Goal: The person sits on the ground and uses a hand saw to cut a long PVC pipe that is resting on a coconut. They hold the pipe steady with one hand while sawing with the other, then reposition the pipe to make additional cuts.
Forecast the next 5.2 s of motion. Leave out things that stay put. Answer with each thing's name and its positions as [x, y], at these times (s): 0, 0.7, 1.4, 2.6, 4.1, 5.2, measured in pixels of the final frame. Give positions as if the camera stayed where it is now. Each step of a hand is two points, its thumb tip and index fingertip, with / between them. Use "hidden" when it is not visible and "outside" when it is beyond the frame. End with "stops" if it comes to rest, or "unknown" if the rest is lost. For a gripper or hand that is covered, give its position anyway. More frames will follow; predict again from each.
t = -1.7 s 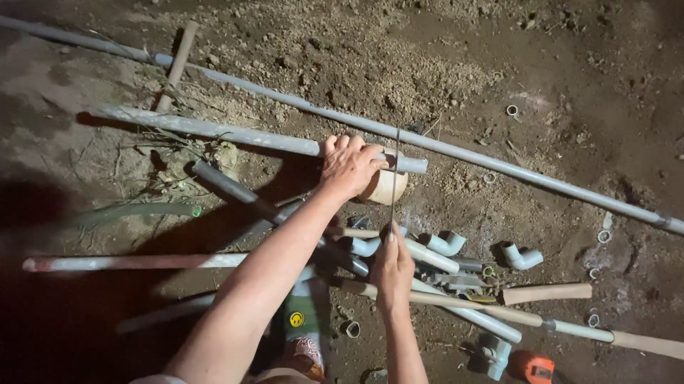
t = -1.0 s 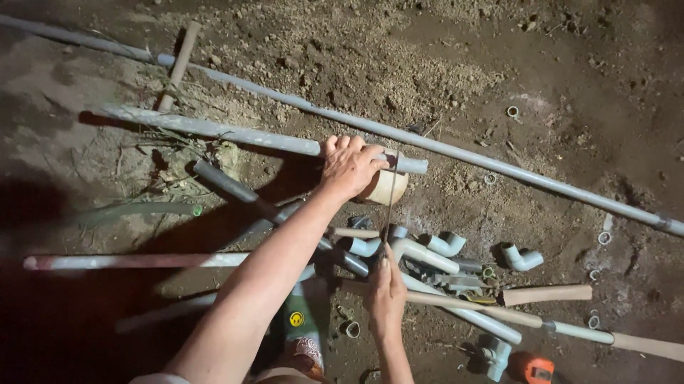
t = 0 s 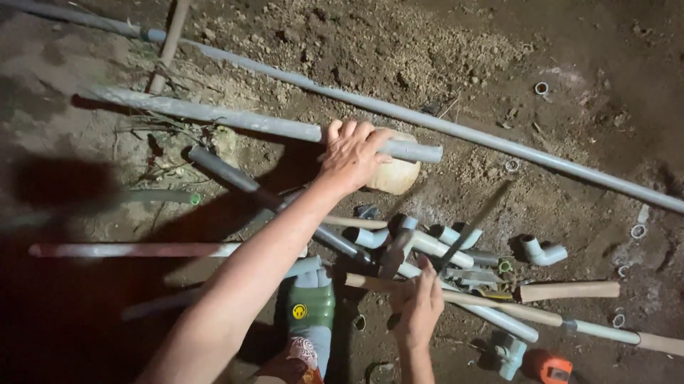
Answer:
thick grey PVC pipe: [262, 124] [290, 153] [243, 133] [277, 154] [253, 137] [280, 156]
hand saw with black handle: [461, 242] [475, 196] [484, 209] [538, 215] [477, 189] [484, 197]
left hand: [389, 153]/[392, 137] [346, 196]/[331, 191] [345, 168]/[334, 145] [331, 178]/[328, 156] [329, 159]/[322, 146] [346, 165]/[340, 172]
right hand: [430, 271]/[420, 254] [445, 219]/[432, 228] [454, 230]/[448, 233] [469, 244]/[469, 254] outside [463, 236]/[483, 221]

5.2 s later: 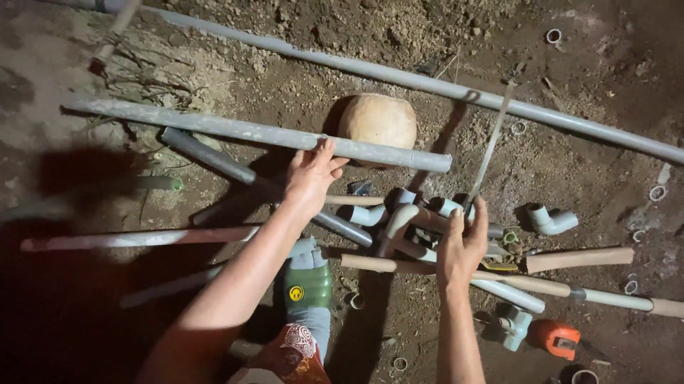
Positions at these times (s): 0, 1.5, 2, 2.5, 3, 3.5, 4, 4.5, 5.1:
thick grey PVC pipe: [259, 133] [227, 99] [247, 111] [257, 108] [260, 105] [253, 105] [258, 103] [259, 101] [262, 99]
hand saw with black handle: [483, 169] [454, 170] [420, 175] [422, 177] [417, 184] [416, 182] [420, 187] [424, 174] [423, 173]
left hand: [332, 139]/[327, 146] [346, 125]/[334, 119] [384, 135]/[388, 117] [403, 135]/[404, 124] [399, 136]/[402, 119] [331, 131]/[333, 119] [349, 98]/[340, 105] [354, 99]/[349, 110] [353, 107]/[354, 106]
right hand: [460, 211]/[482, 193] [434, 230]/[446, 203] [414, 234]/[418, 207] [416, 231]/[418, 204] [411, 231]/[413, 205] [410, 227]/[414, 203] [415, 231]/[419, 205] [423, 219]/[425, 197] [414, 217]/[420, 196]

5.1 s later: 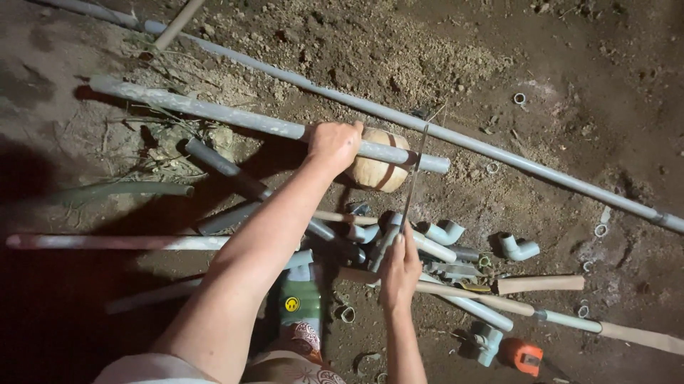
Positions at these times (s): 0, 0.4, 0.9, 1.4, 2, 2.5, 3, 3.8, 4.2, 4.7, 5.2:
hand saw with black handle: [410, 195] [420, 157] [413, 185] [408, 200] [414, 180] [422, 155] [423, 159] [423, 158] [413, 197] [405, 212] [419, 174]
left hand: [350, 138]/[351, 138] [349, 140]/[350, 136] [348, 139]/[348, 138] [353, 130]/[343, 147] [351, 138]/[351, 136] [352, 138]/[351, 137] [352, 141]/[350, 142] [352, 140]/[351, 139] [350, 140]/[349, 139] [353, 134]/[344, 153] [349, 141]/[350, 139]
right hand: [401, 236]/[405, 219] [410, 185]/[417, 169] [400, 225]/[411, 208] [397, 240]/[405, 221] [399, 226]/[407, 207] [409, 192]/[418, 173] [410, 193]/[418, 175] [412, 188]/[421, 168] [395, 236]/[404, 217] [390, 244]/[402, 223] [403, 209]/[415, 190]

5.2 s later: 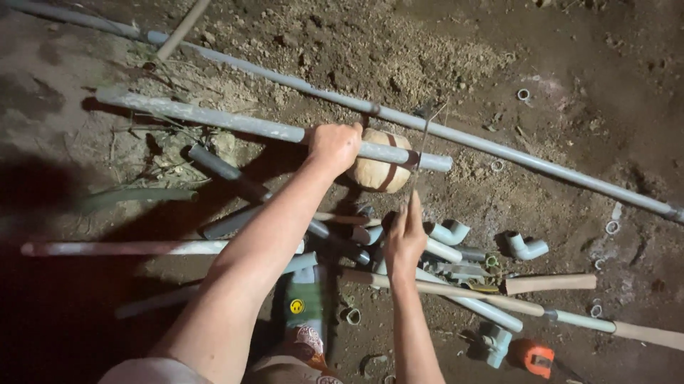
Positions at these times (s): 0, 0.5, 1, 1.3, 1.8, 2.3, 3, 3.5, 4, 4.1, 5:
hand saw with black handle: [419, 170] [421, 157] [418, 172] [422, 159] [419, 157] [422, 157] [425, 154] [416, 202] [414, 190] [409, 206] [419, 165]
left hand: [349, 138]/[350, 136] [352, 136]/[350, 141] [352, 136]/[351, 137] [350, 138]/[349, 136] [350, 136]/[349, 134] [353, 141]/[352, 143] [356, 136]/[353, 146] [361, 128]/[345, 158] [352, 140]/[350, 145] [351, 141]/[350, 145] [351, 144]/[349, 152]
right hand: [404, 205]/[415, 186] [412, 191]/[423, 169] [403, 205]/[416, 185] [410, 189]/[423, 170] [406, 194]/[416, 175] [413, 192]/[425, 175] [420, 193]/[425, 176] [407, 246]/[414, 226] [405, 235]/[412, 218] [403, 240]/[410, 222] [408, 205]/[417, 187]

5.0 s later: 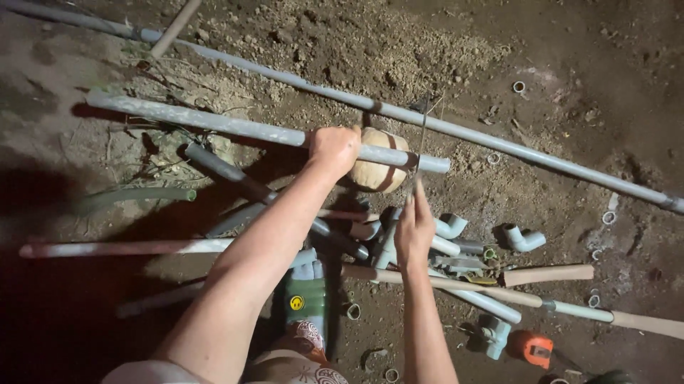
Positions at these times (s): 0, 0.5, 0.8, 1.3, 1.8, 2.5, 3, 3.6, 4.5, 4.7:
thick grey PVC pipe: [269, 132] [271, 131] [271, 132] [266, 135] [271, 133] [272, 133] [273, 133] [271, 129] [285, 133] [291, 131]
hand saw with black handle: [419, 160] [413, 201] [422, 150] [405, 211] [421, 165] [420, 169] [425, 156] [425, 147] [414, 191] [423, 175]
left hand: [350, 140]/[349, 148] [352, 137]/[350, 143] [351, 135]/[348, 145] [355, 132]/[346, 151] [352, 141]/[350, 145] [352, 141]/[350, 147] [354, 135]/[350, 148] [355, 136]/[350, 149] [358, 123]/[347, 143] [356, 124]/[352, 145]
right hand: [409, 200]/[417, 182] [403, 240]/[411, 220] [409, 187]/[417, 168] [396, 255]/[406, 233] [410, 207]/[419, 188] [407, 210]/[417, 192] [413, 190]/[424, 170] [412, 188]/[422, 169] [402, 241]/[411, 221] [412, 218]/[424, 197]

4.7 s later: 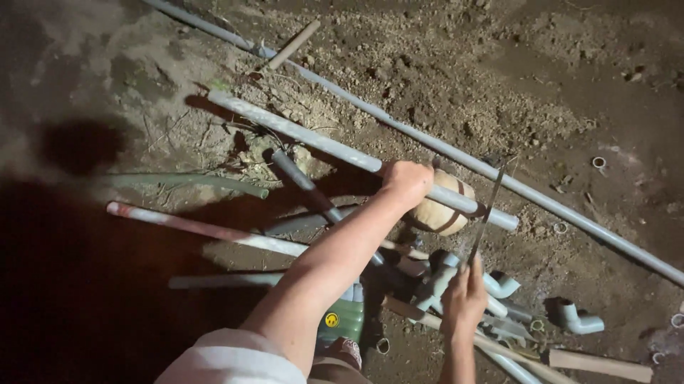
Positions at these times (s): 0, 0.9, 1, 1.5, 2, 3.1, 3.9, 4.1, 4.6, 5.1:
thick grey PVC pipe: [362, 160] [361, 158] [361, 153] [356, 156] [343, 160] [339, 159] [343, 152] [339, 158] [335, 152] [339, 146]
hand saw with black handle: [482, 229] [479, 236] [479, 237] [477, 238] [472, 234] [467, 240] [471, 244] [481, 206] [461, 262] [467, 261]
left hand: [425, 167]/[415, 185] [426, 173]/[419, 186] [425, 173]/[420, 182] [428, 167]/[419, 190] [417, 176]/[411, 184] [419, 178]/[410, 190] [422, 173]/[414, 182] [414, 180]/[407, 192] [422, 164]/[408, 184] [395, 188]/[403, 162]
right hand: [463, 268]/[478, 251] [462, 269]/[472, 252] [462, 272]/[474, 256] [456, 275]/[470, 259] [456, 269]/[467, 253] [450, 272]/[463, 258] [453, 276]/[466, 260] [460, 241]/[474, 227] [454, 300]/[462, 282] [455, 300]/[468, 279]

